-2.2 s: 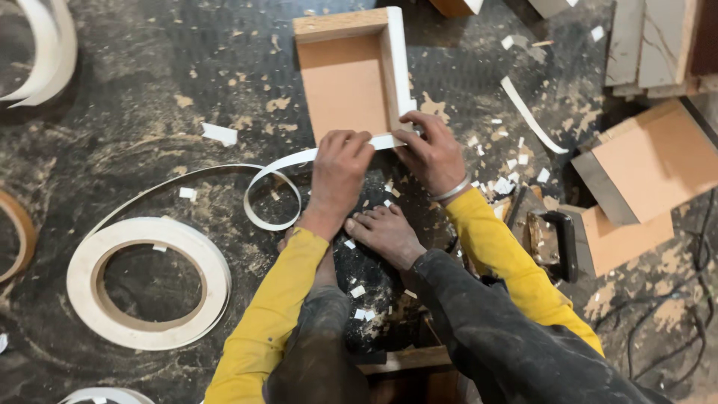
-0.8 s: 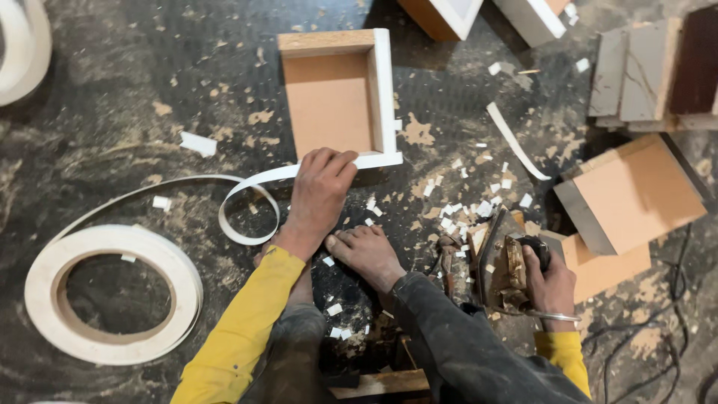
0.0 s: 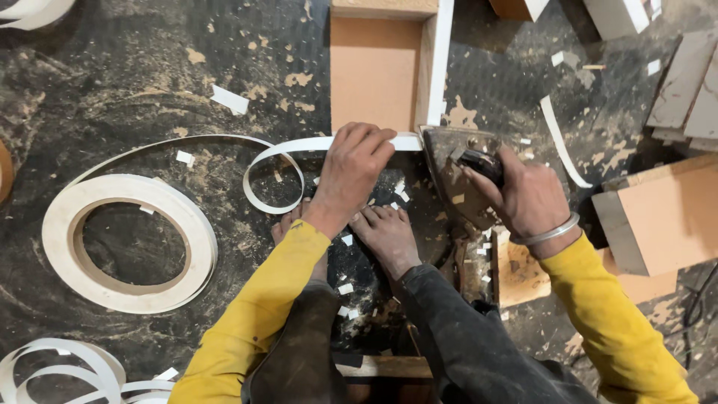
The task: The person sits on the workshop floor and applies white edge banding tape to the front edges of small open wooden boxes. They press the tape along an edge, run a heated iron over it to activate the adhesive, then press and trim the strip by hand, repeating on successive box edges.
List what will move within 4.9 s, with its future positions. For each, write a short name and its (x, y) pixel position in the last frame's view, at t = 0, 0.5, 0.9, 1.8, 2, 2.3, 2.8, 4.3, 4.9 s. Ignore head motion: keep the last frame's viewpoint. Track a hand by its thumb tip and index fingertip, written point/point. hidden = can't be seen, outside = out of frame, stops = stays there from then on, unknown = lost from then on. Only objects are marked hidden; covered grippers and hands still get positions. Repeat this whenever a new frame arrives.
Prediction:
clothes iron with black handle: (466, 174) (451, 165) (419, 159) (340, 136) (335, 131) (380, 144) (410, 144) (363, 137) (427, 149)
white edge banding strip trailing from a roll: (289, 146) (275, 148) (250, 152) (227, 160) (228, 162) (230, 166) (233, 157) (278, 137) (286, 139)
left hand: (379, 159)/(388, 145) (358, 148)/(363, 144) (333, 154)/(331, 146) (300, 146)/(297, 137) (303, 148)/(299, 138) (309, 148)/(307, 140) (307, 145)/(308, 140) (304, 140)/(297, 133) (307, 144)/(305, 138)
right hand: (469, 174)/(501, 166) (454, 166)/(488, 160) (418, 161)/(455, 155) (330, 140)/(367, 128) (324, 136)/(364, 129) (370, 141)/(403, 126) (398, 144)/(432, 130) (345, 143)/(379, 128) (421, 156)/(450, 136)

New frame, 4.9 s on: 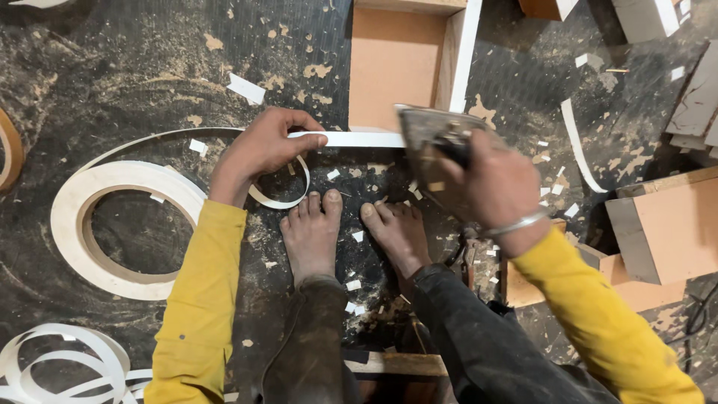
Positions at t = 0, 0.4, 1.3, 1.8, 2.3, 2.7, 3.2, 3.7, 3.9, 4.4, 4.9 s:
clothes iron with black handle: (441, 151) (517, 200) (570, 279) stops
white edge banding strip trailing from a roll: (303, 137) (304, 139) (304, 148) (298, 146) (284, 149) (274, 161) (277, 157) (279, 159) (282, 161) (283, 156) (292, 144)
left hand: (324, 142)/(321, 137) (321, 142)/(314, 132) (393, 151)/(395, 135) (388, 153)/(387, 137) (373, 154)/(375, 134) (364, 158)/(364, 147) (358, 159)/(361, 144) (363, 160)/(363, 142) (367, 160)/(365, 149) (367, 158)/(367, 145) (410, 90)/(395, 95)
right hand: (438, 160)/(468, 141) (450, 182)/(464, 168) (405, 214)/(396, 190) (439, 154)/(437, 137) (437, 149)/(440, 134) (434, 157)/(440, 137) (356, 156)/(367, 95) (407, 131)/(466, 84) (449, 127)/(487, 86) (442, 88)/(499, 46) (430, 87)/(479, 45)

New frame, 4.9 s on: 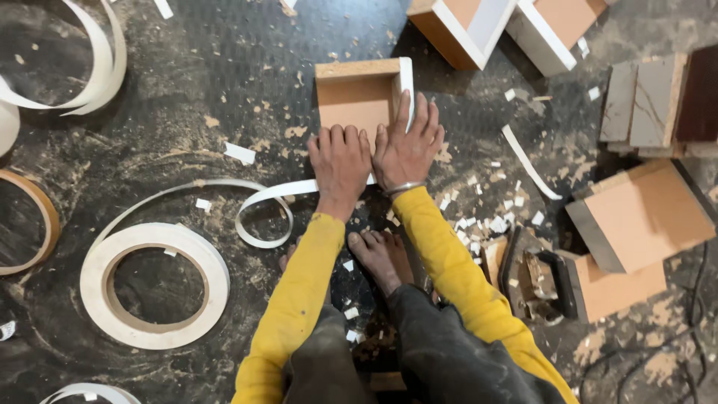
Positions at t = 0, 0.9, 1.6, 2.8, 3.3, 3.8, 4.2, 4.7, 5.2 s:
left hand: (365, 131)/(355, 136) (324, 129)/(333, 132) (328, 129)/(328, 132) (348, 136)/(339, 126) (347, 136)/(336, 123) (348, 141)/(337, 125) (345, 141)/(337, 123) (341, 142)/(336, 124) (336, 147)/(332, 122)
right hand: (381, 127)/(410, 92) (332, 137)/(350, 99) (347, 189)/(345, 137) (384, 187)/(392, 133) (421, 179)/(417, 174) (413, 173)/(420, 177) (419, 174)/(415, 175) (435, 146)/(439, 130) (391, 120)/(424, 86)

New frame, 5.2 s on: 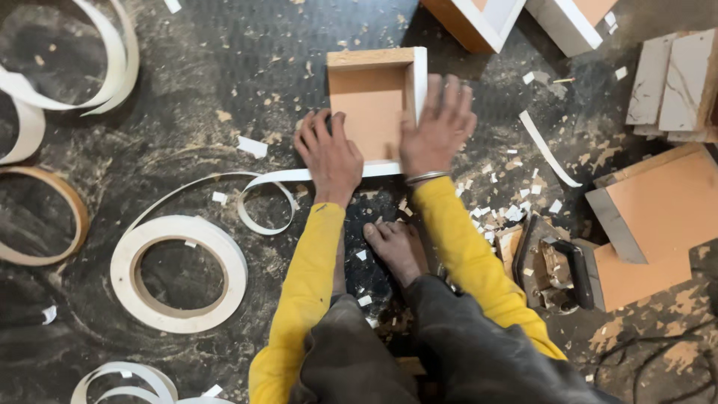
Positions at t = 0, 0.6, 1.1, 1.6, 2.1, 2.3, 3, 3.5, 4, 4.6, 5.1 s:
small open wooden box: (376, 112) (376, 112) (376, 112) (376, 112) (376, 112) (376, 112) (376, 118) (395, 129) stops
clothes iron with black handle: (553, 268) (553, 268) (553, 268) (553, 268) (553, 268) (553, 268) (553, 268) (540, 255) (476, 127) (433, 90) (470, 136)
white edge banding strip trailing from a roll: (280, 176) (280, 176) (257, 190) (271, 203) (257, 188) (259, 204) (232, 189) stops
left hand: (346, 141)/(342, 116) (392, 118)/(379, 113) (319, 153)/(315, 142) (337, 180)/(331, 172) (331, 178)/(332, 174) (332, 177)/(331, 178) (350, 104)/(354, 46) (350, 122)/(332, 101) (355, 134)/(350, 100) (350, 132)/(351, 104) (348, 131)/(349, 104)
right hand: (400, 113)/(434, 77) (419, 111)/(444, 79) (416, 117)/(439, 90) (403, 121)/(424, 95) (410, 118)/(428, 95) (409, 121)/(426, 100) (378, 246)/(369, 232) (375, 244)/(369, 229) (487, 119)/(504, 125) (438, 65)/(464, 66) (473, 119)/(495, 119)

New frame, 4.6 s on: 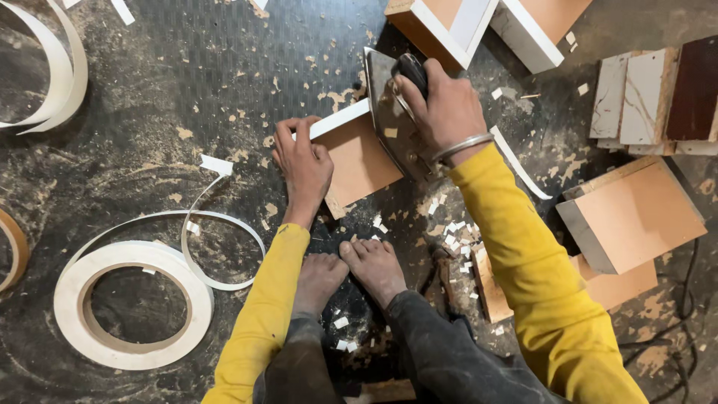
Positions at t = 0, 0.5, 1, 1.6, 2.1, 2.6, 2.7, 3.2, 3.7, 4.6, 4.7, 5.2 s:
small open wooden box: (359, 151) (362, 151) (359, 153) (360, 154) (355, 155) (368, 159) (368, 159) (382, 152) stops
clothes iron with black handle: (399, 107) (438, 154) (411, 122) (428, 149) (449, 206) (533, 301) (534, 297) (542, 292) stops
left hand: (315, 150)/(315, 121) (313, 149)/(312, 121) (313, 144)/(312, 122) (313, 150)/(315, 123) (307, 154)/(308, 129) (311, 151)/(315, 125) (313, 148)/(316, 123) (390, 87)/(390, 49) (442, 31)/(423, 59) (436, 35)/(423, 55) (438, 37)/(427, 52) (443, 50)/(422, 60)
right hand: (402, 82)/(429, 83) (440, 136)/(462, 136) (412, 98)/(437, 97) (426, 130)/(443, 122) (438, 206)/(453, 197) (545, 291)/(554, 296) (541, 286)/(556, 292) (397, 129)/(458, 81) (396, 122)/(434, 88) (404, 129)/(451, 89) (413, 144)/(458, 108) (416, 151)/(461, 115)

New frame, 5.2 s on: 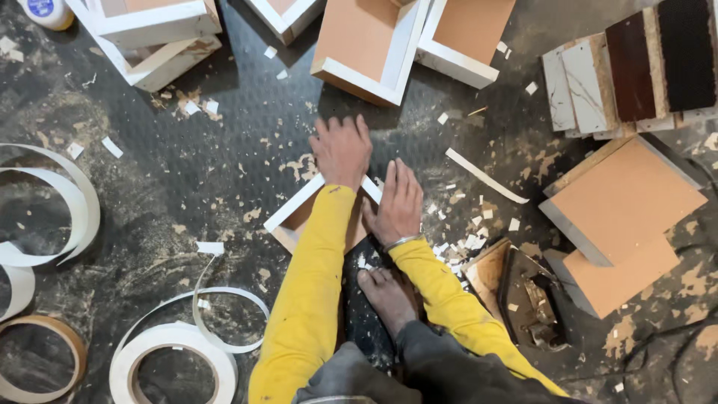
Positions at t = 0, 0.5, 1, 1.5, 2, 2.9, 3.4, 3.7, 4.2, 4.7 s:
small open wooden box: (328, 218) (328, 218) (328, 218) (321, 228) (307, 227) (312, 227) (321, 223) (314, 226) stops
left hand: (360, 117)/(349, 127) (325, 104)/(346, 136) (247, 243)/(249, 236) (286, 227)/(270, 206) (292, 243)/(269, 235) (303, 245)/(286, 244) (314, 212)/(280, 184) (325, 193)/(314, 159) (327, 196)/(314, 162) (322, 186)/(309, 156)
right hand: (368, 202)/(393, 165) (379, 224)/(409, 189) (396, 222)/(409, 198) (395, 209)/(397, 207) (360, 166)/(368, 169) (346, 156)/(349, 159) (352, 158)/(354, 157) (351, 157)/(355, 154) (355, 153)/(358, 156) (394, 155)/(403, 166)

